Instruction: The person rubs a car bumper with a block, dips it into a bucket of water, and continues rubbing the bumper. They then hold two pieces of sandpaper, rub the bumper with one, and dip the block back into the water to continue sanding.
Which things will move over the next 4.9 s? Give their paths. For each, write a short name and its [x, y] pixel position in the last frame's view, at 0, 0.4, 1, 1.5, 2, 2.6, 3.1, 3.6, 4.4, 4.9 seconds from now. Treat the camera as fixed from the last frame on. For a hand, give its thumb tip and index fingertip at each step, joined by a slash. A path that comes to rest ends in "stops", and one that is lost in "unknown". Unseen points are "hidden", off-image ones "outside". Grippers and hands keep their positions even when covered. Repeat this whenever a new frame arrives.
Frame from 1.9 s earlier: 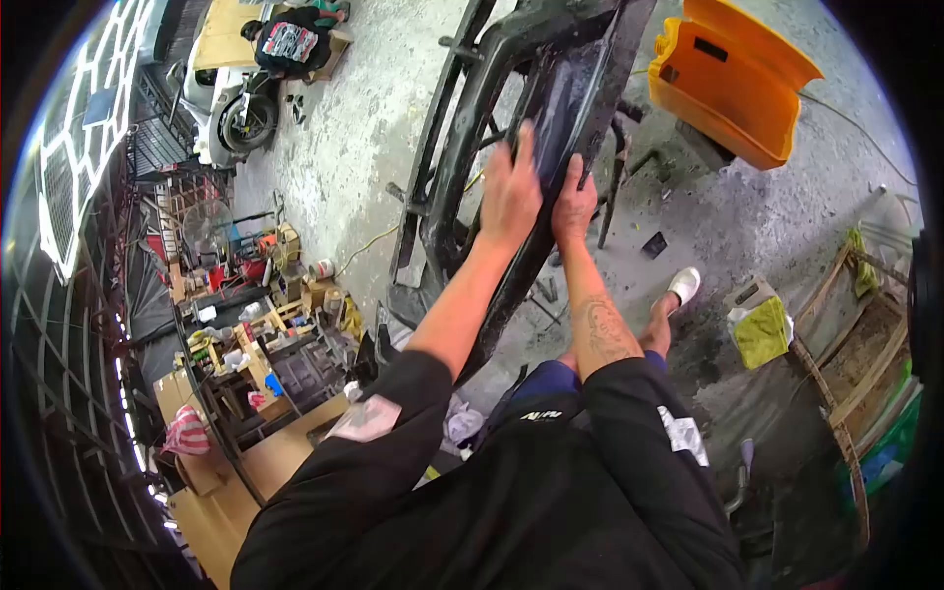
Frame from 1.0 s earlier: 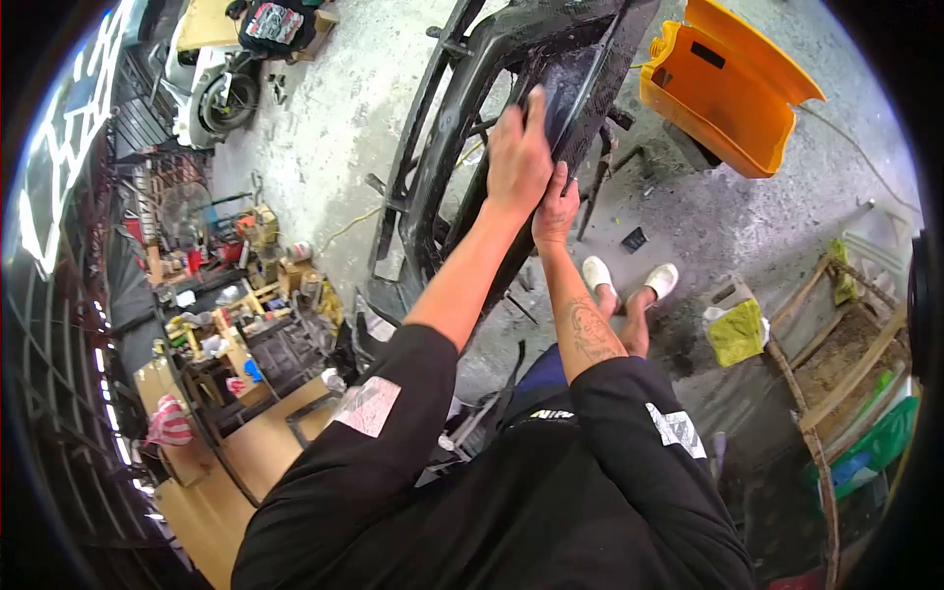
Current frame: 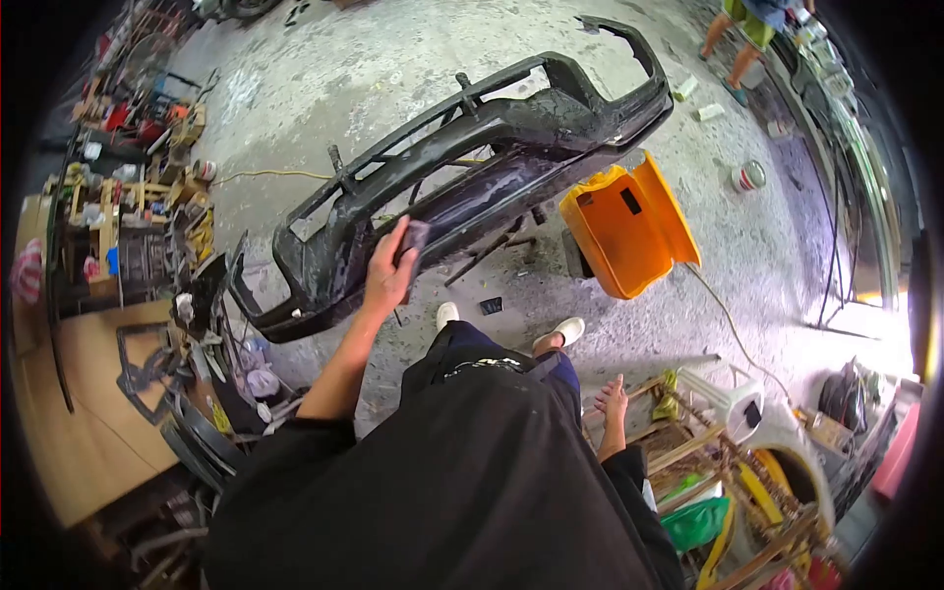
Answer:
brown sanding block: [413, 251] [583, 227] [640, 238] [618, 230] [610, 256] [621, 232] [521, 275] [443, 322] [389, 291] [344, 271]
dark sandpaper sheet: [416, 239] [585, 224] [644, 225] [644, 240] [631, 267] [632, 229] [531, 254] [435, 300] [374, 271] [347, 250]
left hand: [414, 250]/[405, 218] [589, 239]/[584, 202] [651, 230]/[636, 206] [625, 229]/[615, 233] [614, 251]/[611, 255] [618, 221]/[611, 216] [517, 251]/[509, 236] [402, 307]/[420, 285] [348, 278]/[376, 258] [317, 256]/[344, 246]
right hand: [621, 372]/[608, 381] [673, 306]/[664, 308] [660, 216]/[647, 221] [631, 246]/[644, 241] [623, 258]/[629, 256] [638, 211]/[623, 207] [542, 246]/[539, 235] [448, 289]/[448, 285] [383, 263]/[395, 259] [354, 253]/[362, 255]

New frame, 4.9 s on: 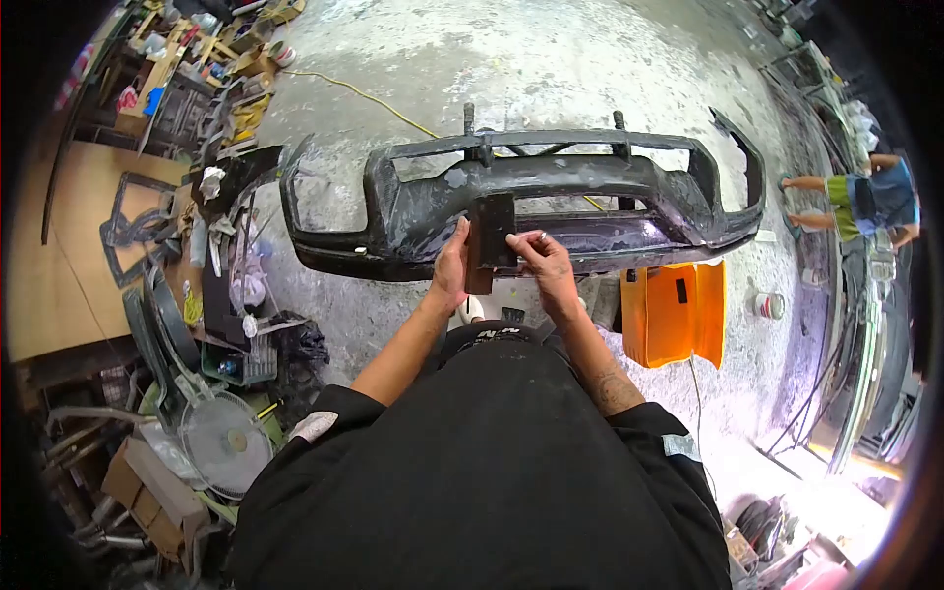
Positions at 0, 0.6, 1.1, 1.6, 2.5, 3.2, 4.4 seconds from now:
brown sanding block: [478, 248] [491, 242] [488, 250] [479, 253] [488, 267] [491, 269] [495, 258]
dark sandpaper sheet: [497, 232] [510, 239] [517, 233] [509, 232] [511, 254] [508, 258] [512, 245]
left hand: [458, 219]/[487, 223] [489, 216]/[497, 209] [494, 232]/[504, 229] [470, 223]/[496, 226] [495, 242]/[501, 231] [498, 250]/[502, 240] [504, 254]/[504, 238]
right hand: [510, 241]/[513, 246] [530, 231]/[539, 229] [533, 245]/[536, 246] [534, 249]/[530, 237] [528, 256]/[531, 244] [518, 267]/[522, 257] [522, 260]/[533, 254]

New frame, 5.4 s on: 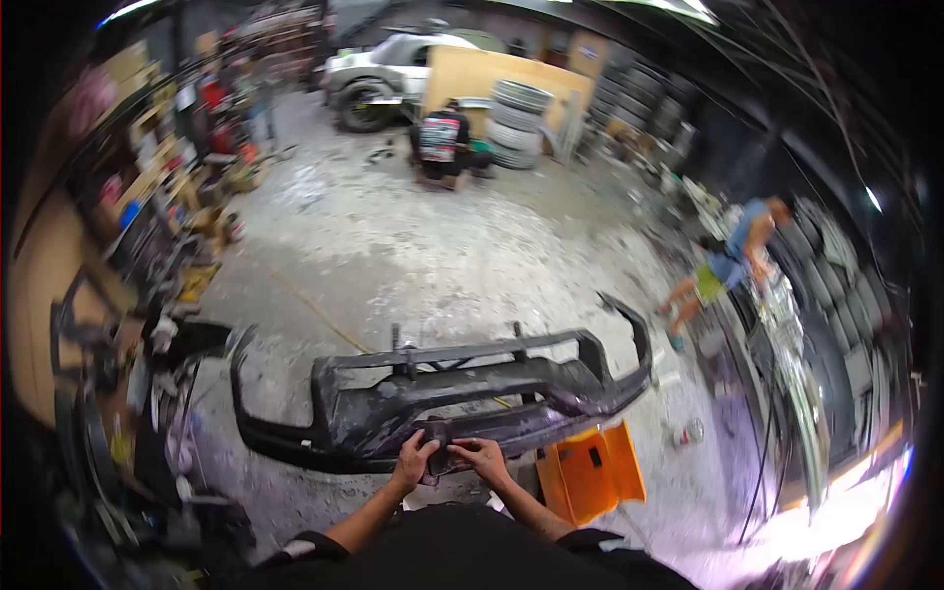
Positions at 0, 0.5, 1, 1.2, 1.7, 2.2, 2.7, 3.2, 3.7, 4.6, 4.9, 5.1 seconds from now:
brown sanding block: [431, 453] [439, 451] [455, 458] [467, 460] [473, 450] [446, 427] [466, 432] [464, 436] [457, 440] [429, 438] [426, 438] [436, 434]
dark sandpaper sheet: [440, 442] [448, 439] [467, 446] [481, 449] [482, 451] [480, 440] [481, 432] [483, 432] [476, 434] [463, 437] [469, 432] [455, 436]
left hand: [435, 441]/[431, 431] [448, 446]/[436, 435] [464, 448]/[460, 437] [474, 455]/[472, 440] [481, 447]/[485, 438] [466, 435]/[454, 418] [485, 455]/[476, 420] [481, 454]/[474, 424] [476, 459]/[467, 432] [445, 442]/[440, 424] [439, 427]/[435, 423] [448, 426]/[444, 418]
right hand: [452, 446]/[451, 442] [461, 447]/[466, 449] [480, 455]/[486, 450] [492, 460]/[495, 457] [496, 454]/[494, 451] [496, 444]/[496, 443] [491, 441]/[487, 437] [487, 444]/[486, 439] [482, 445]/[481, 439] [488, 440]/[482, 435] [484, 435]/[490, 423] [466, 439]/[471, 425]

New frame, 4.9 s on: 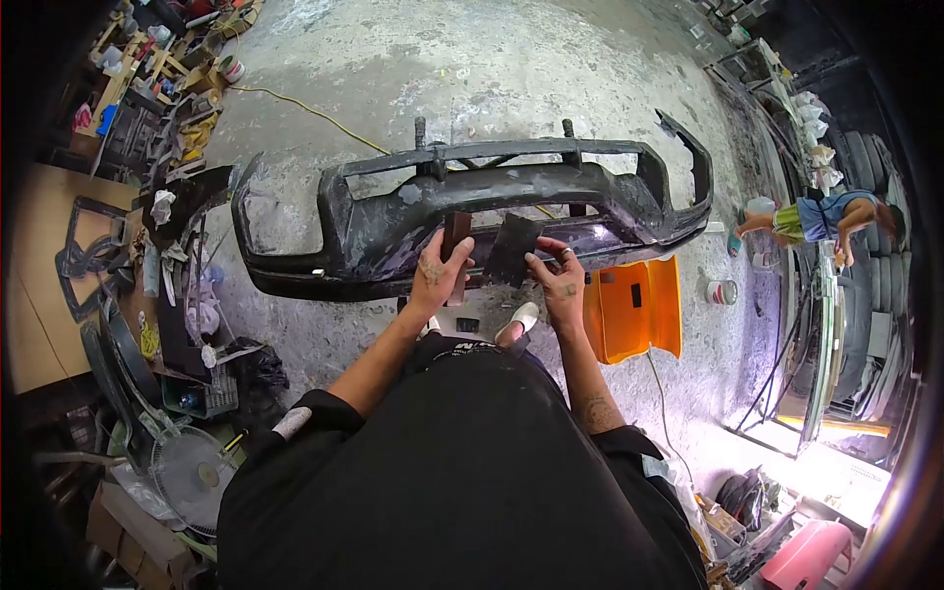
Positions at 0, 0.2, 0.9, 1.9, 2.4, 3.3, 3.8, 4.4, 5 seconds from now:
brown sanding block: [456, 257] [470, 252] [470, 290] [469, 286] [459, 295] [464, 301] [456, 250] [512, 226] [585, 221]
dark sandpaper sheet: [512, 249] [493, 256] [488, 262] [492, 255] [486, 272] [473, 290] [459, 245] [516, 224] [588, 219]
left hand: [474, 243]/[468, 236] [486, 243]/[479, 231] [478, 248]/[491, 245] [478, 253]/[489, 238] [477, 258]/[484, 244] [466, 264]/[495, 279] [464, 262]/[462, 229] [515, 243]/[536, 223] [583, 236]/[599, 219]
right hand: [530, 255]/[538, 240] [508, 259]/[514, 241] [513, 253]/[513, 241] [518, 255]/[521, 244] [509, 269]/[518, 240] [499, 282]/[514, 242] [523, 276]/[551, 259] [610, 243]/[622, 266] [609, 246]/[620, 267]

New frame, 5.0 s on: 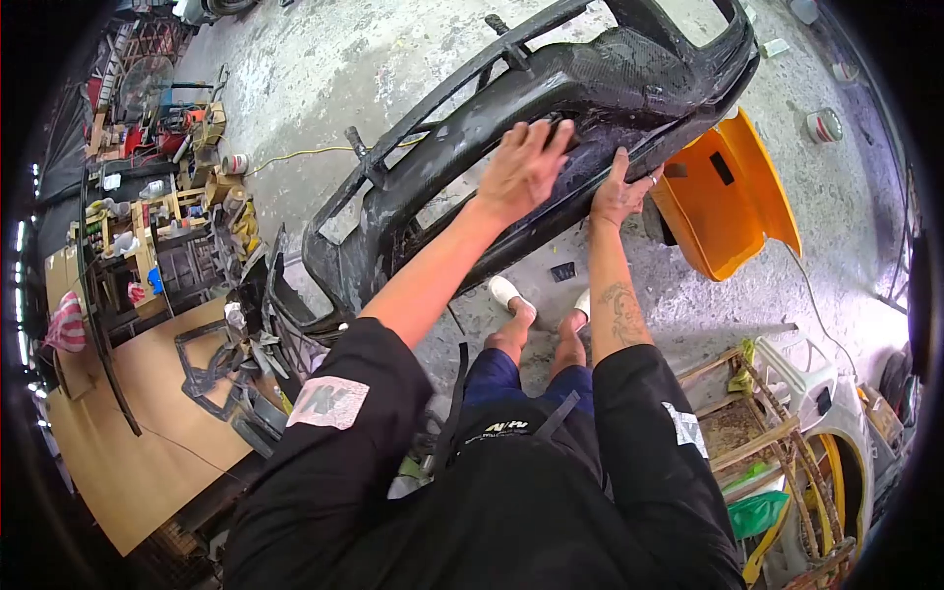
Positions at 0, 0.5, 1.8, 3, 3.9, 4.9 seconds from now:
brown sanding block: [549, 140] [561, 129] [517, 155] [409, 255] [439, 217] [529, 144]
dark sandpaper sheet: [553, 134] [567, 124] [521, 151] [412, 251] [442, 213] [533, 140]
left hand: [561, 161]/[567, 126] [565, 158]/[570, 123] [532, 173]/[528, 134] [419, 270]/[406, 247] [448, 232]/[439, 202] [545, 167]/[543, 134]
right hand: [623, 146]/[664, 164] [624, 152]/[663, 164] [620, 151]/[663, 161] [622, 150]/[663, 161] [620, 152]/[660, 161] [615, 155]/[645, 150]

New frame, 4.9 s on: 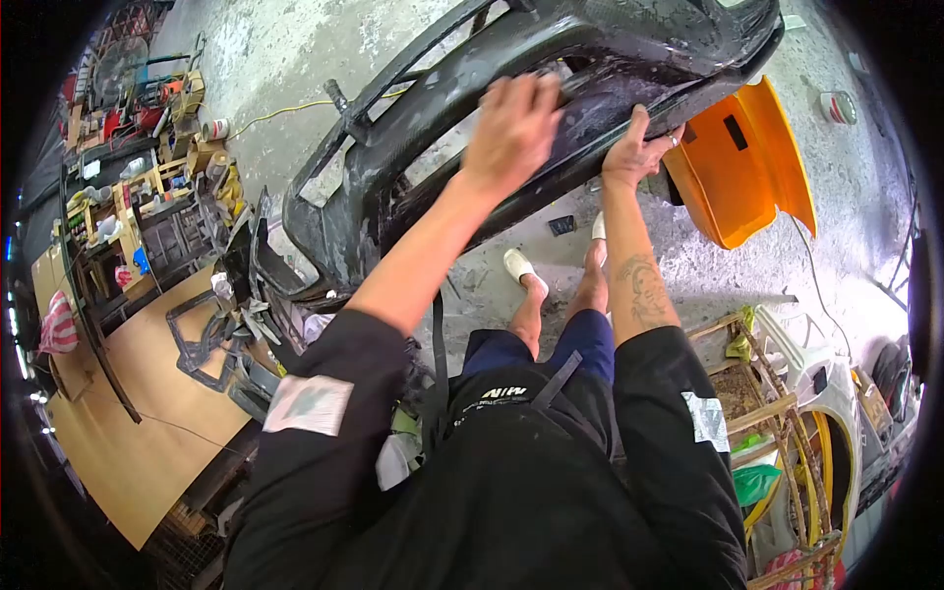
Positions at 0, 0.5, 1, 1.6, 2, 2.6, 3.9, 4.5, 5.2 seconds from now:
brown sanding block: [537, 91] [543, 91] [462, 151] [370, 251] [417, 185] [436, 169] [550, 100] [388, 281] [722, 220]
dark sandpaper sheet: [541, 87] [547, 86] [464, 145] [372, 246] [419, 180] [439, 165] [555, 98] [389, 267] [723, 206]
left hand: [556, 118]/[554, 81] [555, 118]/[549, 81] [480, 167]/[466, 131] [386, 266]/[366, 241] [433, 201]/[417, 172] [449, 188]/[437, 157] [556, 124]/[559, 87] [392, 278]/[381, 253] [677, 241]/[672, 222]
right hand: [633, 109]/[665, 107] [634, 111]/[651, 100] [639, 105]/[682, 117] [636, 103]/[678, 113] [637, 105]/[678, 113] [640, 106]/[679, 115] [629, 115]/[636, 98] [623, 157]/[669, 150] [724, 204]/[723, 193]

